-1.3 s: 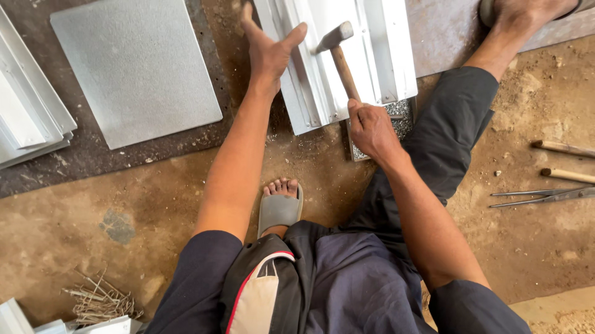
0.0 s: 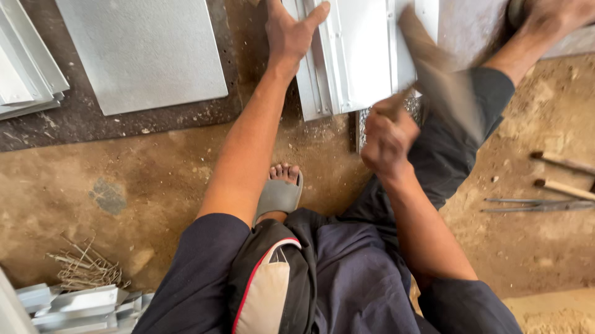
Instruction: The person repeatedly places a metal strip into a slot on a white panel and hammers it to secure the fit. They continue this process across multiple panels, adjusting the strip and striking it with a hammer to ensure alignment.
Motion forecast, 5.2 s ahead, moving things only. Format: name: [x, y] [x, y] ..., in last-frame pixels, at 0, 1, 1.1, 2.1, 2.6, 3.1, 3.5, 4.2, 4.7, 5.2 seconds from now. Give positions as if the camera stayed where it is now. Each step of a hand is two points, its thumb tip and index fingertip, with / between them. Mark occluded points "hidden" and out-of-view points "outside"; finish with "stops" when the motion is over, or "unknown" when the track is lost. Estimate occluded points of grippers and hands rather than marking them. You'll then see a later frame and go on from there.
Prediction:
wooden-handled hammer: [418, 88] [339, 158] [342, 157] [343, 164] [343, 164] [343, 164] [351, 165] [361, 115] [377, 127] [385, 109]
white metal panel with attached strips: [363, 51] [361, 48] [366, 49] [331, 42] [331, 59] [337, 67] [333, 69] [332, 67] [334, 70] [333, 57]
left hand: [330, 9]/outside [332, 7]/outside [333, 22]/outside [296, 78]/[326, 82] [314, 85]/[321, 88] [308, 84]/[326, 90] [312, 90]/[324, 93] [314, 88]/[324, 91] [305, 94]/[317, 92] [311, 87]/[317, 90]
right hand: [371, 111]/[371, 123] [340, 173]/[351, 184] [343, 160]/[353, 159] [371, 128]/[372, 127] [341, 108]/[340, 105] [343, 121]/[344, 114] [354, 188]/[355, 194] [365, 152]/[366, 165] [378, 157]/[365, 181] [384, 141]/[380, 159]

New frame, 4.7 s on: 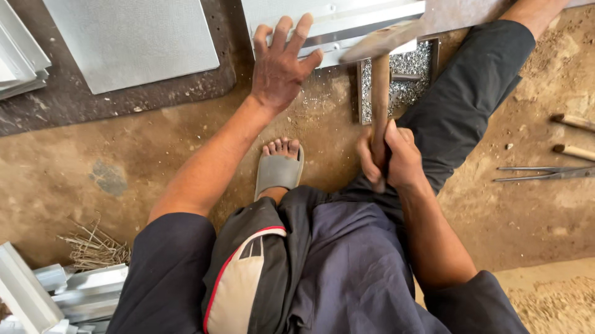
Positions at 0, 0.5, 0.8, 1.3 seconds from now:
wooden-handled hammer: [380, 88] [389, 68] [477, 168] [341, 134]
white metal panel with attached strips: [333, 28] [331, 13] [336, 19] [329, 21]
left hand: [302, 58]/[314, 55] [308, 50]/[315, 53] [313, 54]/[312, 57] [318, 68]/[331, 37]
right hand: [381, 122]/[367, 149] [388, 104]/[384, 125] [404, 146]/[410, 131] [337, 147]/[355, 156]

